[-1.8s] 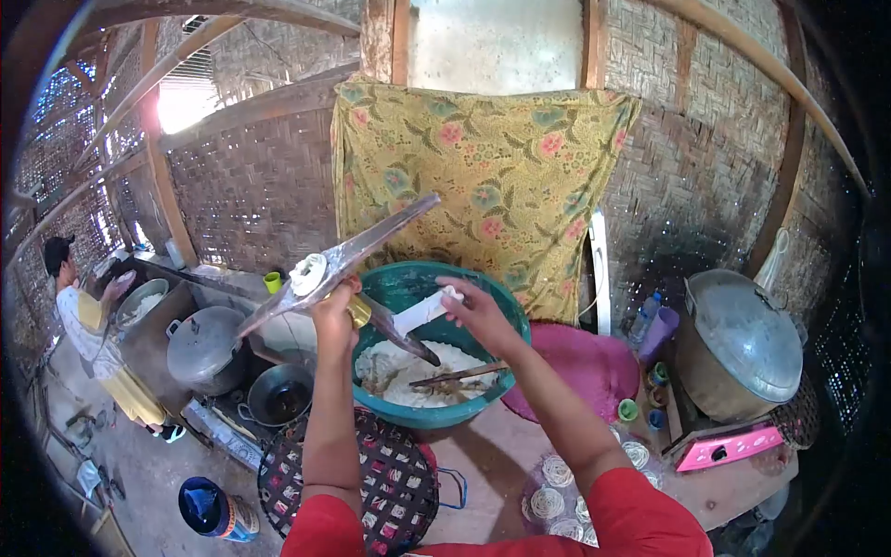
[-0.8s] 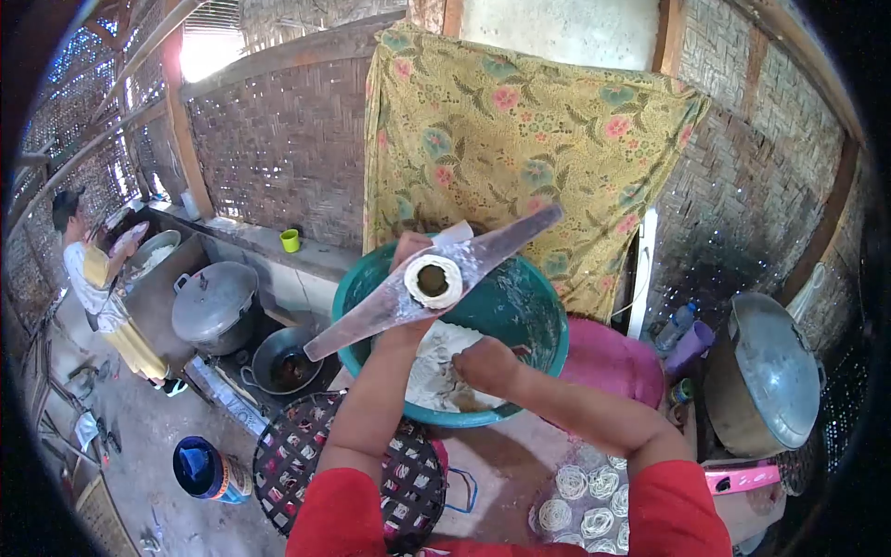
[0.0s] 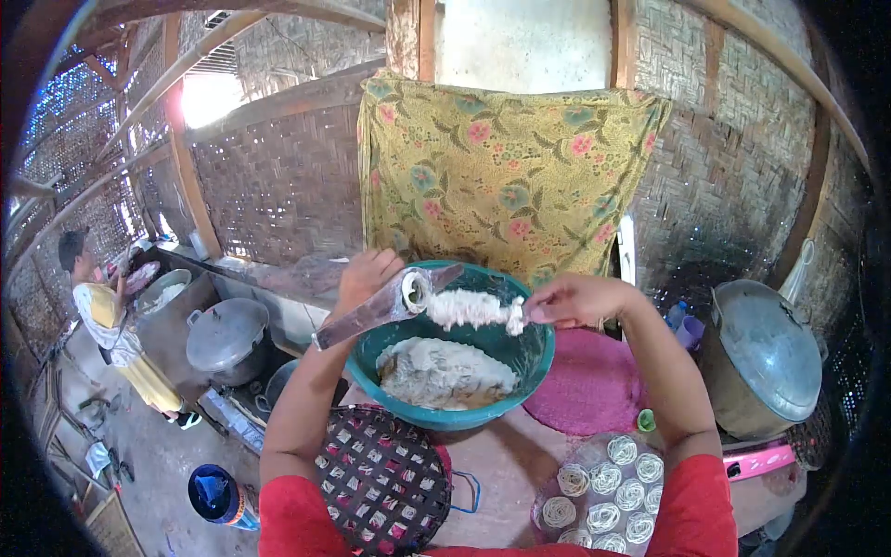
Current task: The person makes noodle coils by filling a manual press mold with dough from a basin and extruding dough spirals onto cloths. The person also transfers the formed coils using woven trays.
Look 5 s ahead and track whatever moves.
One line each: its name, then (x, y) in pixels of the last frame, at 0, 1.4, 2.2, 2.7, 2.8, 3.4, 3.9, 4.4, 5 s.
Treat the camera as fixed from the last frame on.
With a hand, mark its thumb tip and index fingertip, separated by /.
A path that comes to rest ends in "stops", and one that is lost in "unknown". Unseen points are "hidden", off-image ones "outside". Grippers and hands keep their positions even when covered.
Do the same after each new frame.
wooden press mold with brass barrel: (397, 295) (380, 255) (414, 286) (384, 258) (368, 251) (394, 315) (535, 483) (604, 494) (609, 431)
wooden press handle with white plunger: (299, 278) (308, 320) (318, 323) (312, 321) (299, 323) (498, 443) (656, 483) (664, 484) (633, 408)
wooden spatula: (515, 313) (496, 272) (535, 297) (466, 300) (463, 319) (509, 379) stops
left hand: (401, 286)/(401, 271) (413, 263)/(406, 250) (444, 293)/(434, 278) (420, 263)/(415, 245) (390, 260)/(381, 242) (444, 349)/(445, 336) (578, 514)/(579, 498) (635, 535)/(634, 521) (615, 349)/(585, 348)
right hand: (532, 321)/(525, 328) (542, 288)/(536, 279) (505, 312)/(503, 308) (486, 319)/(474, 296) (489, 333)/(473, 310) (564, 415)/(482, 436) (668, 511)/(688, 465) (688, 516)/(670, 495) (671, 443)/(657, 462)

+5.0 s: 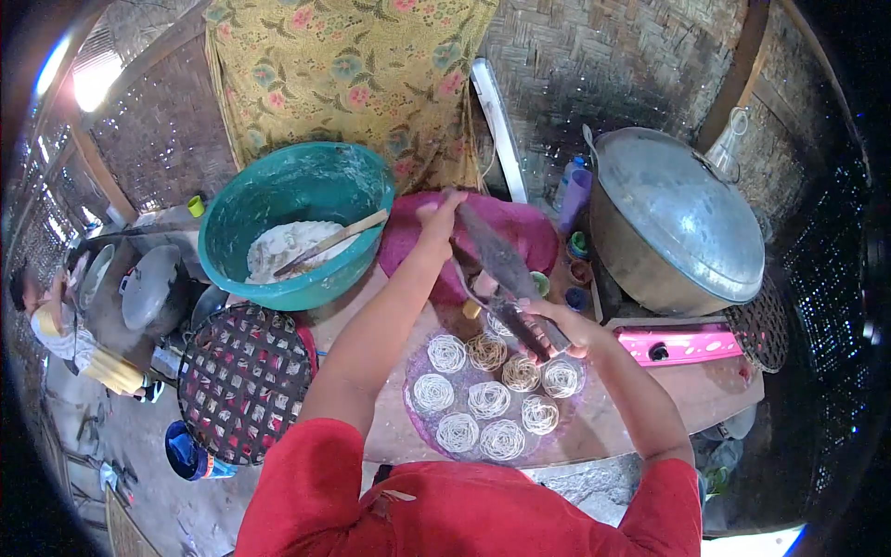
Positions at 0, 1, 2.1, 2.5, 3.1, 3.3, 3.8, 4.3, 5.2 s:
wooden press mold with brass barrel: (480, 295) (470, 289) (468, 272) (472, 260) (479, 240) stops
wooden press handle with white plunger: (501, 267) (484, 262) (491, 260) (470, 247) (459, 258) stops
purple mesh cloth with noodle coils: (493, 386) (493, 386) (493, 386) (493, 386) (493, 386) (493, 386) (496, 384) (491, 390) (200, 390)
left hand: (463, 197)/(438, 204) (440, 192)/(441, 204) (459, 272)/(471, 286) (462, 338)/(461, 312) (400, 372)/(399, 367) (401, 386)/(401, 380) (402, 383)/(399, 382) (410, 377)/(401, 366) (154, 353)/(148, 345)
right hand: (524, 304)/(516, 330) (517, 297)/(516, 325) (515, 308)/(519, 321) (493, 289)/(509, 280) (510, 286)/(521, 265) (583, 344)/(584, 340) (591, 375)/(595, 372) (594, 362)/(602, 350) (288, 402)/(298, 402)

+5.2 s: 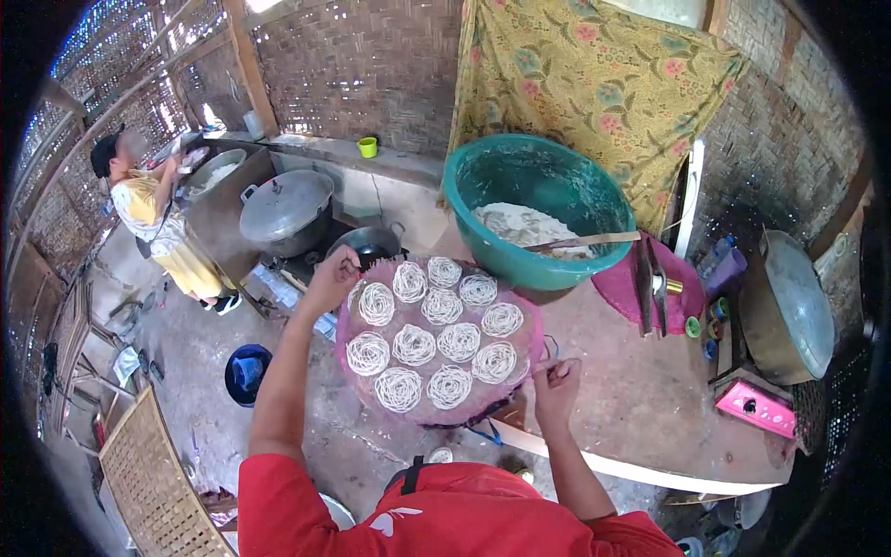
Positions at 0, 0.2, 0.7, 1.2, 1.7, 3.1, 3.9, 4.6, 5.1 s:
small orange cup: (714, 330) (714, 330) (714, 330) (714, 330) (714, 330) (714, 330) (714, 330) (707, 322) (644, 341)
left hand: (358, 278)/(356, 267) (359, 273)/(359, 264) (350, 291)/(363, 292) (347, 343)/(357, 342) (345, 349)/(359, 343) (321, 349)/(330, 338) (304, 368)/(308, 360) (325, 451)/(307, 434) (333, 422)/(318, 410)
right hand: (540, 370)/(558, 371) (527, 378)/(544, 382) (537, 385)/(536, 387) (554, 352)/(557, 352) (541, 357)/(529, 358) (529, 328)/(524, 343) (704, 347)/(703, 348) (706, 329)/(706, 323) (694, 319)/(692, 319)

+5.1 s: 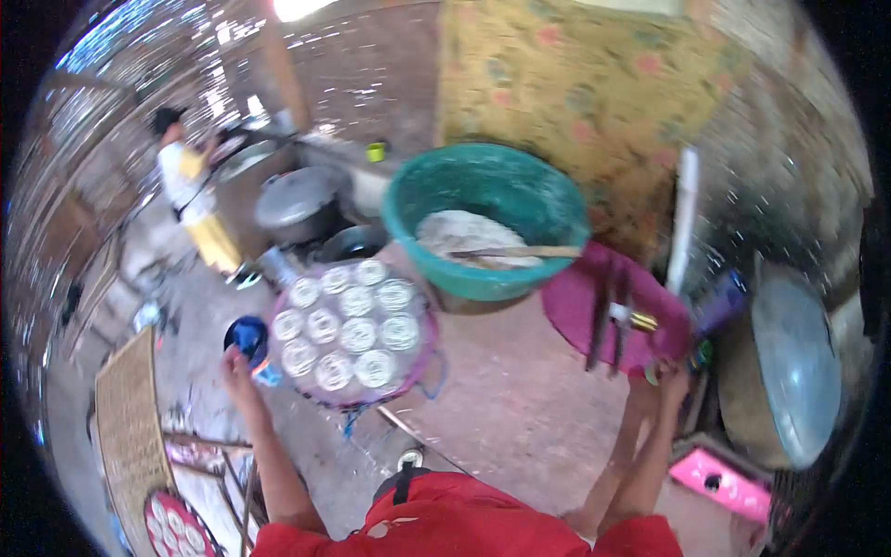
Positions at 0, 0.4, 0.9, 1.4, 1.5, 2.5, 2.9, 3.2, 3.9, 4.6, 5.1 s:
woven tray with pink cloth and noodle coils: (178, 526) (178, 526) (178, 526) (178, 526) (178, 526) (178, 526) (178, 526) (178, 526) (178, 526) (178, 526) (187, 547)
small green cup: (654, 372) (361, 381) (309, 392) stops
small green cup: hidden hidden (296, 350) (312, 269) stops
small orange cup: (562, 373) (436, 364) (292, 338) (313, 257) (324, 252) (403, 362) stops
small blue cup: (678, 402) (678, 402) (678, 402) (678, 402) (678, 402) (678, 402) (678, 402) (668, 396) (418, 303) stops
left hand: (236, 359)/(234, 349) (238, 361)/(236, 355) (214, 387)/(213, 383) (209, 375)/(209, 371) (212, 369)/(212, 366) (232, 365)/(234, 361) (222, 424)/(220, 418) (209, 461)/(205, 455) (214, 487)/(213, 482) (219, 506)/(218, 502) (206, 538)/(209, 547)
right hand: (661, 363)/(660, 363) (364, 361)/(367, 359) (296, 331)/(297, 327) (321, 257)/(330, 254) (329, 250)/(337, 249) (444, 348)/(450, 346) (636, 377)/(638, 373) (670, 377)/(673, 379) (427, 301)/(428, 304) (415, 352)/(413, 343) (422, 355)/(420, 349)

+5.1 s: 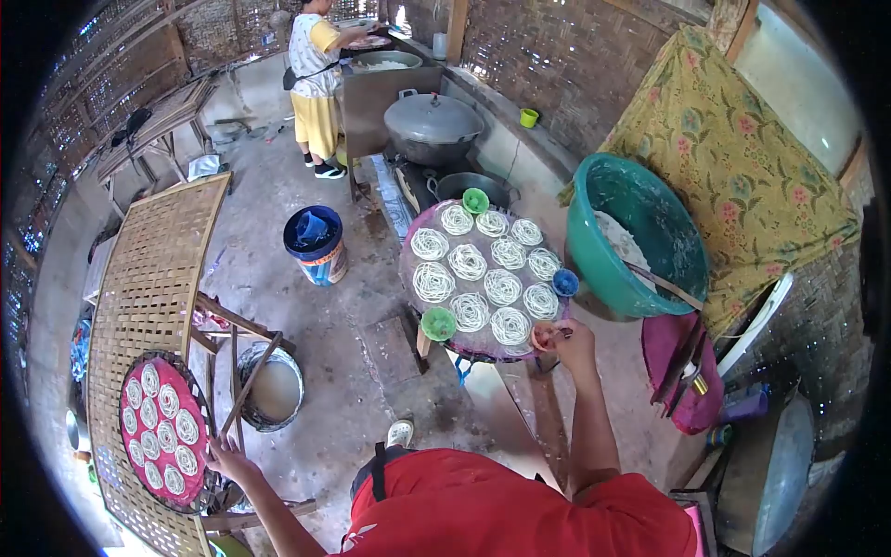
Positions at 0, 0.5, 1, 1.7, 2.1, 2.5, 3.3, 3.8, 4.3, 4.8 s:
woven tray with pink cloth and noodle coils: (164, 429) (166, 432) (170, 430) (170, 405) (305, 298) (445, 293) (520, 263) (492, 271) stops
left hand: (209, 438)/(203, 445) (190, 455)/(189, 458) (194, 466)/(194, 463) (196, 488)/(189, 478) (263, 414)/(258, 398) (370, 372)/(370, 350) (441, 299)/(442, 290) (422, 300)/(401, 293) (419, 307)/(400, 291) (408, 264)/(381, 250)
right hand: (558, 333)/(557, 326) (620, 282)/(618, 284) (603, 290)/(600, 282) (583, 268)/(582, 262) (646, 275)/(669, 269) (637, 277)/(648, 262) (628, 275)/(614, 273) (592, 289)/(583, 293) (591, 299)/(583, 304) (658, 438)/(661, 435)

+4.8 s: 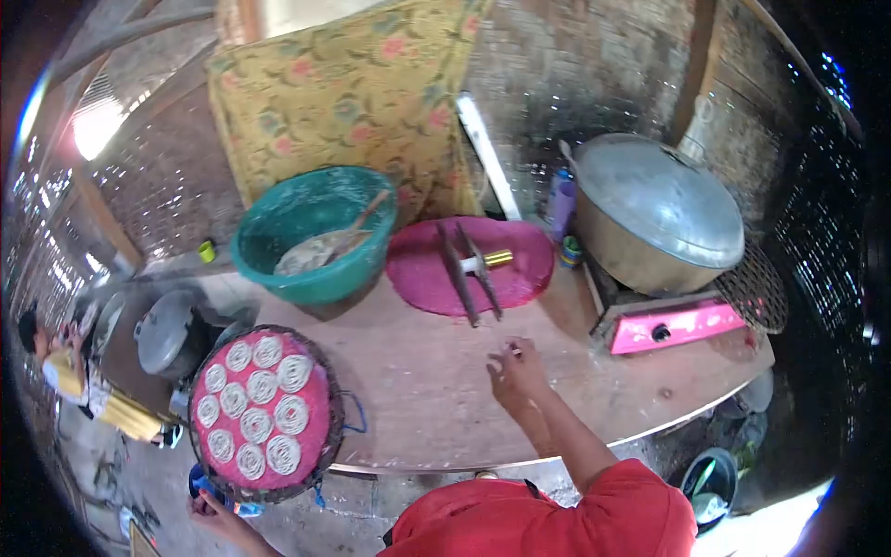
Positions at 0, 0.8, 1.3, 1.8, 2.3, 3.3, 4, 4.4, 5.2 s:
small blue cup: hidden hidden (559, 299) (338, 392) (186, 431) (190, 380) stops
small blue cup: hidden hidden hidden (309, 407) (172, 441) (177, 445) (186, 443) hidden hidden
small green cup: (571, 249) (568, 274) (566, 289) (313, 388) (192, 367) (278, 324) (287, 334) stops
small orange cup: hidden hidden hidden (541, 315) (541, 315) (541, 315) (444, 343) (372, 359) (310, 446)
left hand: (203, 489)/(192, 494) (395, 404)/(375, 391) (444, 389)/(430, 368) (327, 415)/(298, 375) (187, 439)/(170, 435) (192, 442)/(162, 432) (183, 438)/(166, 427) (198, 419)/(178, 406) (223, 423)/(211, 415)
right hand: (502, 349)/(503, 342) (557, 255)/(552, 253) (566, 298)/(562, 293) (330, 375)/(325, 365) (203, 361)/(205, 354) (288, 317)/(294, 316) (541, 299)/(546, 302) (406, 374)/(398, 366) (578, 262)/(581, 254)

